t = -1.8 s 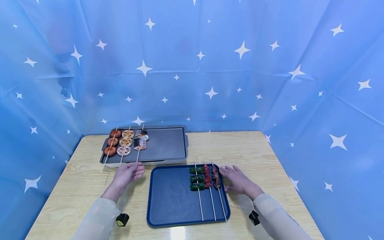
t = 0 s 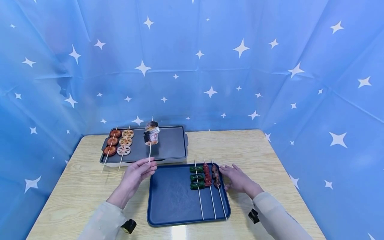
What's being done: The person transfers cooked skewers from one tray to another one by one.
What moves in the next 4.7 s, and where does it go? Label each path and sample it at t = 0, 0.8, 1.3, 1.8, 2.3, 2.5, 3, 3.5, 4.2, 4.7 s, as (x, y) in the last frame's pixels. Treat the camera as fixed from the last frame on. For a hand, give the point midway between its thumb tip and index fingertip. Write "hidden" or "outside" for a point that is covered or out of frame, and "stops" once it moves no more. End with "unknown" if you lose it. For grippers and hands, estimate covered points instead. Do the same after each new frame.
fish skewer: (152, 133) (170, 143) (182, 161) (181, 174) (177, 179) (177, 180) (181, 179) (183, 180) stops
left hand: (157, 161) (170, 175) (172, 193) (168, 204) (167, 209) (169, 210) (179, 211) (188, 211) (191, 215) (191, 216)

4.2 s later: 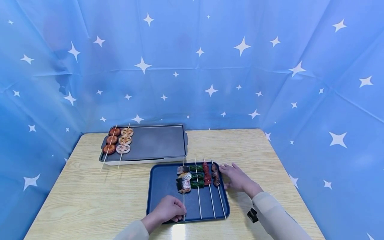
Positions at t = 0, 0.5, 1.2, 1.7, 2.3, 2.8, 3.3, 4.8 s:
left hand: (191, 214) (191, 214) (179, 200) (159, 183) (136, 173) (127, 174) (125, 168) (127, 164)

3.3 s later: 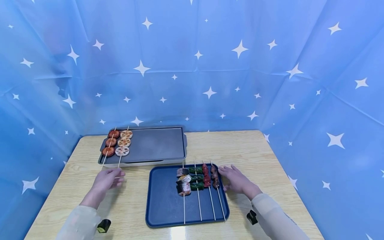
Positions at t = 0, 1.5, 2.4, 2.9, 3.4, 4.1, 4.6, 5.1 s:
lotus root skewer: (124, 143) (125, 141) (133, 133) (142, 135) (151, 144) (163, 166) (161, 176) (157, 177)
left hand: (125, 170) (126, 166) (134, 160) (141, 162) (146, 171) (143, 190) (140, 198) (139, 200)

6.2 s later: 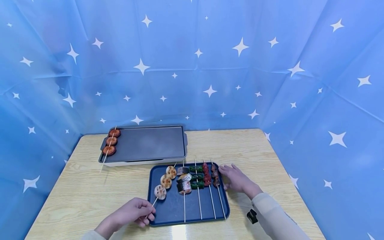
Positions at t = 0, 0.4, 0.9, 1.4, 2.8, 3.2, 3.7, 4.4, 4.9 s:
left hand: (158, 213) (166, 217) (170, 220) (176, 222) (172, 217) (163, 208) (147, 194) (122, 182) (107, 177)

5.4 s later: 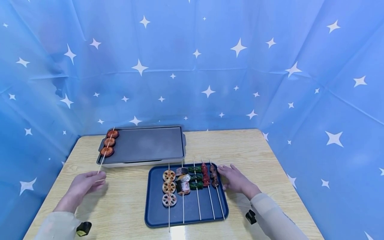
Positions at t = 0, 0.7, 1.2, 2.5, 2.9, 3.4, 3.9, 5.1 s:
brown mushroom skewer: (109, 142) (109, 142) (109, 142) (117, 134) (126, 135) (136, 138) (147, 150) (147, 181)
left hand: (107, 174) (107, 170) (109, 168) (114, 164) (121, 166) (128, 170) (132, 183) (123, 210)

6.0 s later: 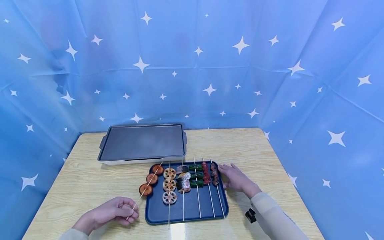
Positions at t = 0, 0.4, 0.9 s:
left hand: (139, 213) (147, 216) (159, 217)

